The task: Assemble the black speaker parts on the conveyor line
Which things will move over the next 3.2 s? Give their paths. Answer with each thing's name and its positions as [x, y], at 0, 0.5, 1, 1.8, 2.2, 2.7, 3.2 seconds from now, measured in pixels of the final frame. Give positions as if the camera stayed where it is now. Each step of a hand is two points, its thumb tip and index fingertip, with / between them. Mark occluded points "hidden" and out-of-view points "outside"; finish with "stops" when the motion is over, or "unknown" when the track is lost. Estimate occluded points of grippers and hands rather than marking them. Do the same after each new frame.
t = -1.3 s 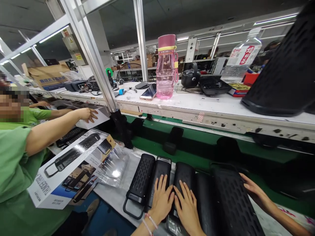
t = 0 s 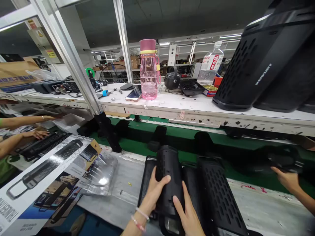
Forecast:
black speaker with handle: [170, 184] [183, 182] [185, 179] [189, 182] [189, 183] [188, 185] [191, 186]
black speaker with handle: [147, 182] [147, 182] [147, 182] [147, 182] [152, 184] [155, 184] [151, 180]
left hand: [169, 176]/[160, 165] [190, 208]/[169, 174] [190, 199]/[171, 175] [180, 188]/[177, 177] [157, 191]/[146, 171] [159, 189]/[149, 169] [164, 185]/[162, 172]

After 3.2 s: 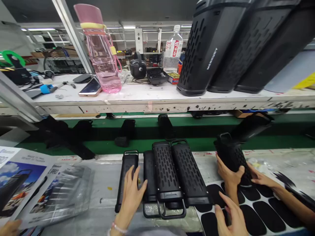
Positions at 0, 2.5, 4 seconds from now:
black speaker with handle: [166, 172] [132, 157] [195, 204]
black speaker with handle: hidden [181, 180] [170, 180]
black speaker with handle: [190, 172] [208, 186] [204, 165]
left hand: [143, 179]/[139, 167] [143, 170]/[141, 167] [175, 149]/[169, 151]
right hand: [217, 205]/[218, 195] [206, 171]/[204, 162] unknown

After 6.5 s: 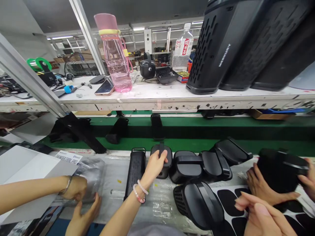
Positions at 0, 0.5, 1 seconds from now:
black speaker with handle: [135, 172] [138, 177] [132, 184]
left hand: [167, 149]/[167, 162] [145, 156]/[135, 148] [135, 193]/[122, 177]

